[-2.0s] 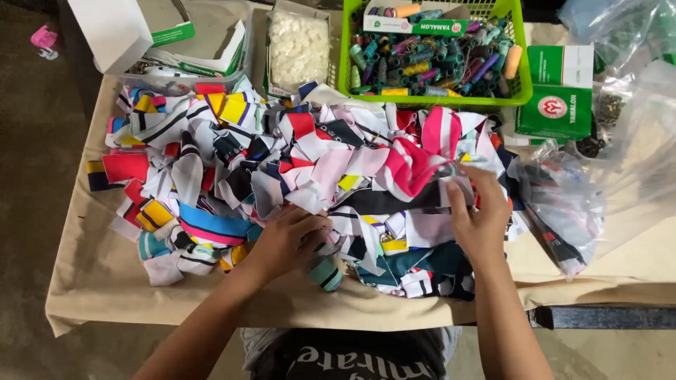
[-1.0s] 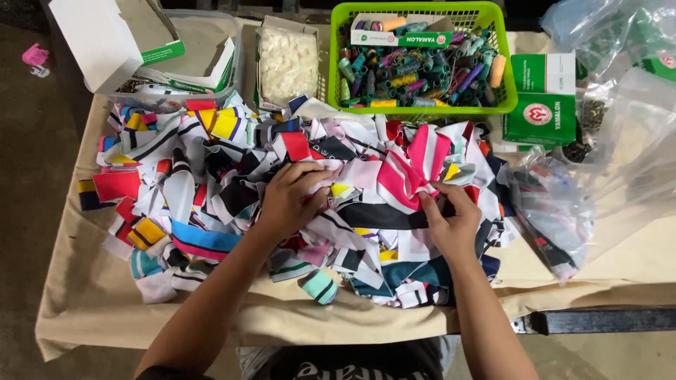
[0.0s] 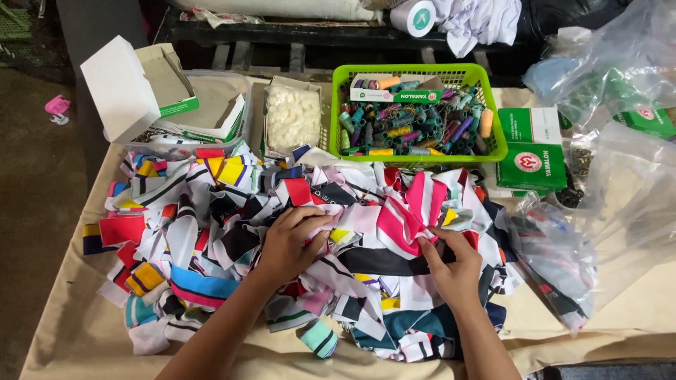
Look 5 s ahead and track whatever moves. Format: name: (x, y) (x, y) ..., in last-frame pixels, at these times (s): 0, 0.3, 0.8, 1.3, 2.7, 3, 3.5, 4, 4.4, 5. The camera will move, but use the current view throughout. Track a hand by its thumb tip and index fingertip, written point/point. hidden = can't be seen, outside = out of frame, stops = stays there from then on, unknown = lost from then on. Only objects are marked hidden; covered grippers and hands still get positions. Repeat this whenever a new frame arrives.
yellow fabric strip with purple stripe and white back: hidden hidden hidden hidden hidden hidden (329, 255) (290, 249) (312, 288) (348, 272)
pink and white striped fabric strip: (412, 214) (412, 217) (411, 216) (414, 213) (445, 212) (437, 224) stops
left hand: (326, 229)/(333, 217) (323, 229)/(332, 216) (326, 229)/(333, 218) (322, 227)/(333, 214) (342, 178)/(342, 176) (373, 213)/(374, 221) (354, 337)/(356, 310) (227, 257)/(272, 240) (213, 220)/(204, 193) (290, 260)/(290, 247)
right hand: (423, 238)/(426, 229) (421, 239)/(425, 230) (421, 237)/(425, 228) (427, 239)/(431, 229) (393, 228)/(390, 227) (404, 217)/(403, 212) (340, 282)/(328, 262) (234, 269)/(228, 259) (411, 351)/(420, 347) (442, 285)/(432, 236)

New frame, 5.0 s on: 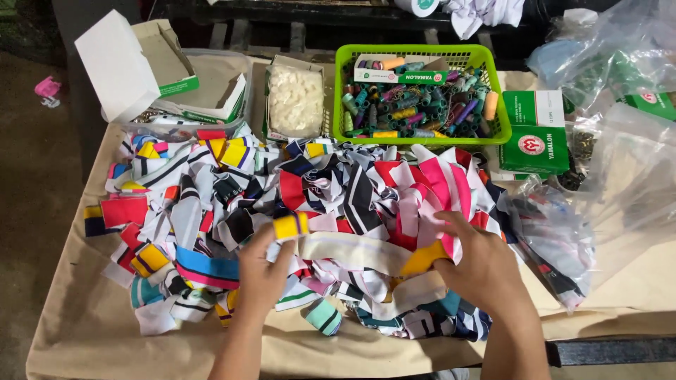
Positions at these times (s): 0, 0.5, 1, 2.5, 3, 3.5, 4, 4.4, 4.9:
yellow fabric strip with purple stripe and white back: (354, 251) (352, 252) (372, 266) (388, 261) (368, 269) (342, 262) (346, 262) (370, 272) (365, 251)
left hand: (296, 240)/(296, 227) (296, 244)/(293, 242) (416, 341)/(422, 339) (367, 306)/(378, 307) (352, 286)/(348, 258) (328, 255)/(333, 243) (301, 237)/(294, 247) (357, 275)/(355, 260) (341, 251)/(344, 206)
right hand: (447, 263)/(437, 216) (425, 282)/(403, 258) (385, 271)/(372, 252) (398, 259)/(383, 237) (389, 280)/(385, 260) (341, 293)/(324, 273) (380, 246)/(359, 240) (370, 252)/(358, 252) (376, 241)/(360, 232)

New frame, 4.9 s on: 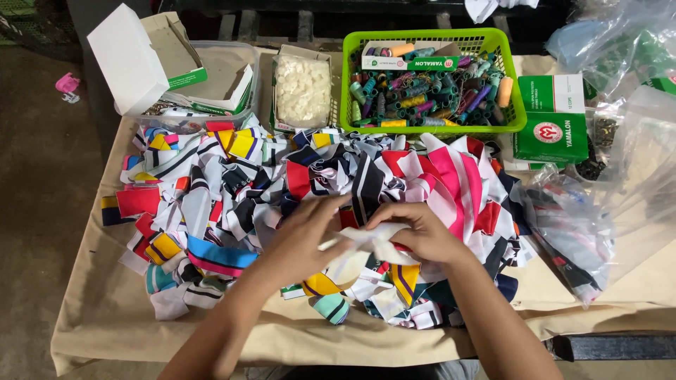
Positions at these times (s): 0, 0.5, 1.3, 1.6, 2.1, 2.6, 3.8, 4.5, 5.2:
yellow fabric strip with purple stripe and white back: (372, 245) (378, 241) (381, 231) (379, 241) (377, 240) (380, 224) (330, 261) (333, 185) (338, 249)
long red fabric strip with pale ends: hidden hidden hidden hidden hidden hidden (300, 310) (319, 280) (319, 280)
left hand: (348, 245)/(351, 199) (366, 245)/(367, 240) (364, 242)/(364, 231) (363, 242)/(365, 229) (360, 245)/(361, 235) (361, 262)/(351, 250) (226, 280)/(245, 288) (144, 166)/(132, 169) (275, 232)/(306, 206)
right hand: (384, 235)/(368, 225) (388, 233)/(380, 218) (396, 212)/(390, 194) (388, 236)/(372, 209) (378, 241)/(376, 229) (405, 209)/(403, 200) (420, 266)/(417, 267) (524, 185)/(524, 190) (343, 261)/(338, 276)

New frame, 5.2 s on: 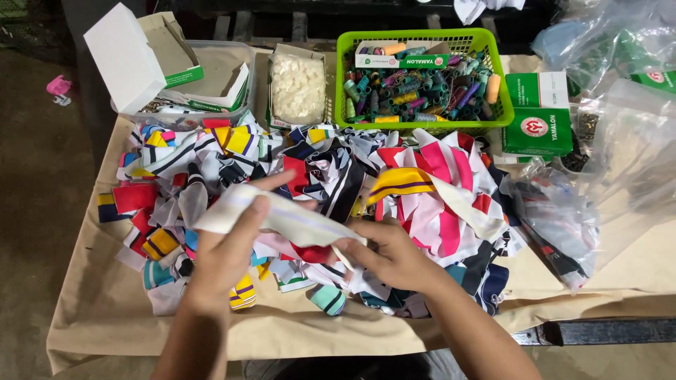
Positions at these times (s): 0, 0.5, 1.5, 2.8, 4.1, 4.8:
yellow fabric strip with purple stripe and white back: (338, 230) (275, 220) (232, 235) (362, 236) (373, 211) (388, 215)
left hand: (278, 212)/(307, 189) (90, 177)/(88, 185) unknown
right hand: (342, 244)/(337, 258) (451, 259)/(443, 261) (439, 254)/(436, 259) (397, 236)/(390, 235) (405, 205)/(402, 210) (401, 208)/(402, 214)

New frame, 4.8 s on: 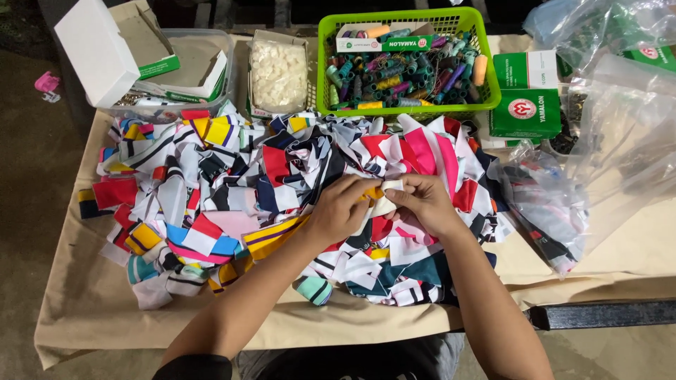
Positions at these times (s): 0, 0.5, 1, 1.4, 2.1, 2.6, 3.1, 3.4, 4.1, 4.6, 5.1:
yellow fabric strip with purple stripe and white back: (372, 198) (362, 199) (358, 197) (355, 199) (357, 202) (360, 199) (356, 203) (353, 201) (364, 210) stops
left hand: (364, 194)/(384, 184) (356, 180)/(369, 174) (355, 177)/(365, 174) (354, 181)/(366, 178) (350, 184)/(361, 181) (358, 188)/(367, 178) (356, 191)/(365, 186) (369, 196)/(372, 184) (391, 191)/(385, 187) (393, 195)/(387, 188) (391, 198)/(385, 189)
right hand: (384, 191)/(386, 197) (380, 194)/(382, 198) (378, 189)/(377, 194) (382, 189)/(380, 192) (389, 192)/(389, 195) (383, 190)/(380, 191) (378, 188)/(374, 192) (381, 186)/(377, 185) (398, 178)/(391, 180) (396, 183)/(390, 192) (395, 181)/(394, 186)

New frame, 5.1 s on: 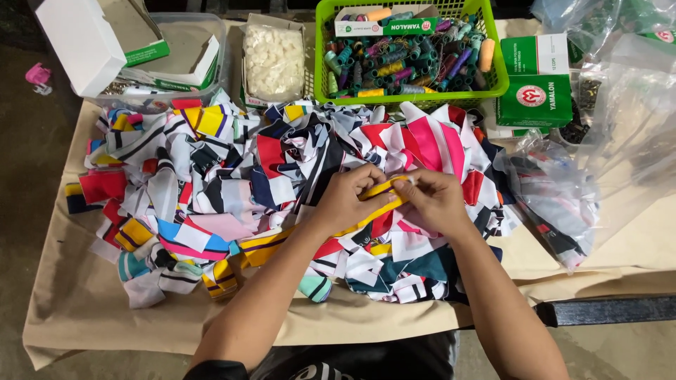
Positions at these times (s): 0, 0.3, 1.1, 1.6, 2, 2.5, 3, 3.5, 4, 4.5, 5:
yellow fabric strip with purple stripe and white back: (364, 213) (373, 202) (406, 201) (386, 181) (365, 176) (398, 175) (372, 171) (368, 181) (369, 179) (374, 182) (360, 187)
left hand: (392, 198)/(386, 188) (371, 210)/(367, 205) (294, 264)/(296, 266) (295, 204)/(290, 197) (276, 189)/(267, 188) (334, 182)/(326, 175) (284, 179)/(274, 162) (272, 199)/(271, 190) (268, 199)/(271, 180) (326, 189)/(324, 185) (357, 195)/(355, 192)
right hand: (396, 180)/(395, 185) (432, 160)/(429, 163) (526, 145)/(524, 152) (496, 150)/(493, 152) (469, 152)/(466, 155) (482, 150)/(480, 154) (487, 152)/(485, 156) (476, 150)/(476, 155) (483, 154)/(483, 158) (427, 169)/(426, 165) (372, 184)/(367, 180)

